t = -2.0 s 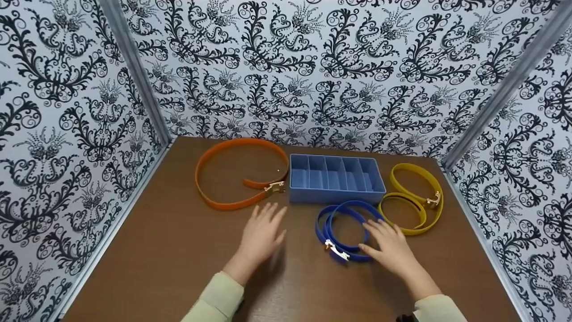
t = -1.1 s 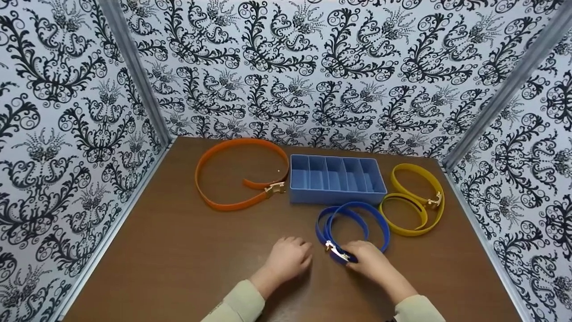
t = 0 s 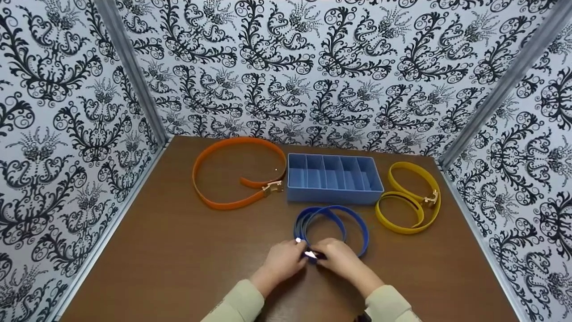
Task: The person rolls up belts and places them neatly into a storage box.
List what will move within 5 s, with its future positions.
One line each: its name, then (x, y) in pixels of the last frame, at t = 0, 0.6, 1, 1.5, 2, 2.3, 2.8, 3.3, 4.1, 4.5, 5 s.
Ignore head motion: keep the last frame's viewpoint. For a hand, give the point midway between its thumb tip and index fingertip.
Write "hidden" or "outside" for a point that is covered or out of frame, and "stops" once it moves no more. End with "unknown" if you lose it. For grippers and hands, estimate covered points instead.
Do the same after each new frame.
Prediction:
blue belt with gold buckle: (331, 233) (323, 230) (314, 229) (313, 230) (313, 231) (312, 231) (310, 231) stops
left hand: (305, 256) (293, 247) (287, 237) (289, 235) (288, 234) (287, 234) (287, 236) (287, 235) (286, 235) (281, 229) (276, 230)
right hand: (316, 258) (317, 253) (316, 256) (311, 258) (320, 258) (338, 239) (338, 238) (332, 239) (328, 234) (330, 236) (338, 248)

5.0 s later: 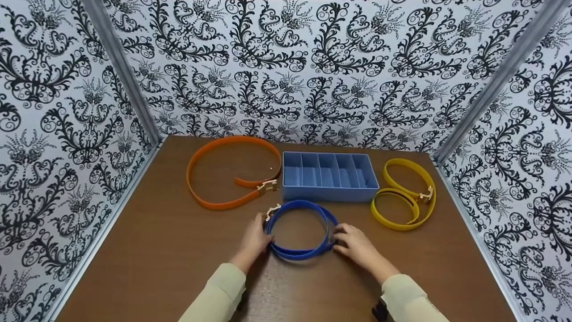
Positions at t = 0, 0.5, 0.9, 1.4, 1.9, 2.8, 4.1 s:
blue belt with gold buckle: (301, 230) (306, 231) (310, 229) (313, 229) (315, 228) (314, 227) (322, 224)
left hand: (271, 229) (265, 229) (264, 226) (266, 225) (258, 226) (244, 235) (264, 230)
right hand: (334, 246) (341, 251) (344, 254) (348, 255) (357, 254) (379, 252) (384, 252)

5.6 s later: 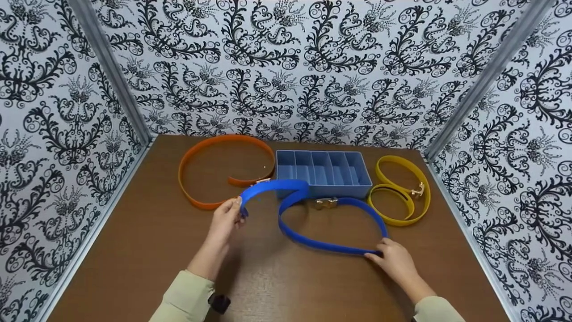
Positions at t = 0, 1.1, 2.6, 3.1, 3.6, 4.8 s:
blue belt with gold buckle: (308, 222) (291, 241) (296, 234) (301, 233) (299, 234) (314, 224)
left hand: (243, 206) (204, 192) (195, 225) (197, 232) (197, 239) (226, 240)
right hand: (371, 259) (374, 254) (384, 245) (379, 243) (380, 243) (409, 234)

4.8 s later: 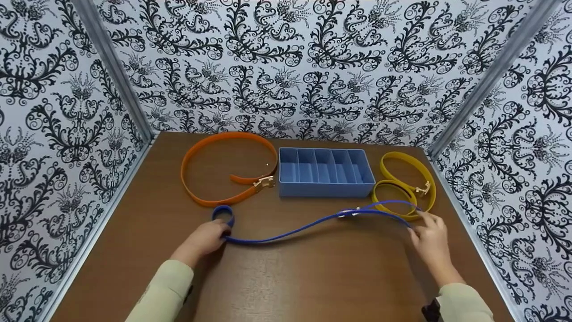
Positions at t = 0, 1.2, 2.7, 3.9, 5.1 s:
blue belt with gold buckle: (317, 222) (348, 217) (351, 207) (362, 220) (364, 221)
left hand: (229, 238) (262, 236) (264, 232) (272, 235) (264, 225)
right hand: (413, 232) (440, 211) (430, 221) (321, 235) (281, 238)

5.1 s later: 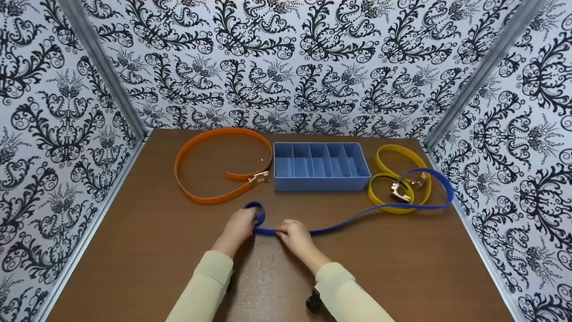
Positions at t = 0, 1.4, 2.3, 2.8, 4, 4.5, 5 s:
blue belt with gold buckle: (359, 215) (359, 213) (361, 211) (361, 210) (363, 201) stops
left hand: (260, 221) (249, 217) (261, 236) (261, 236) (273, 230) (271, 221) (274, 221)
right hand: (277, 234) (294, 227) (298, 220) (286, 225) (277, 230) (277, 231) unknown

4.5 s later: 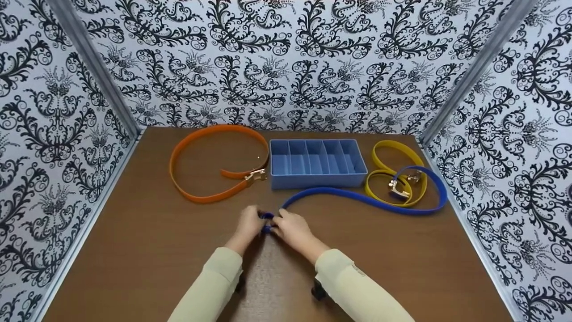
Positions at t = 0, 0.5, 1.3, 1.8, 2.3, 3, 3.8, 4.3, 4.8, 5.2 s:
blue belt with gold buckle: (359, 197) (360, 197) (361, 198) (368, 210) (369, 213) (368, 208) (369, 215) (369, 215) (369, 212) (369, 219)

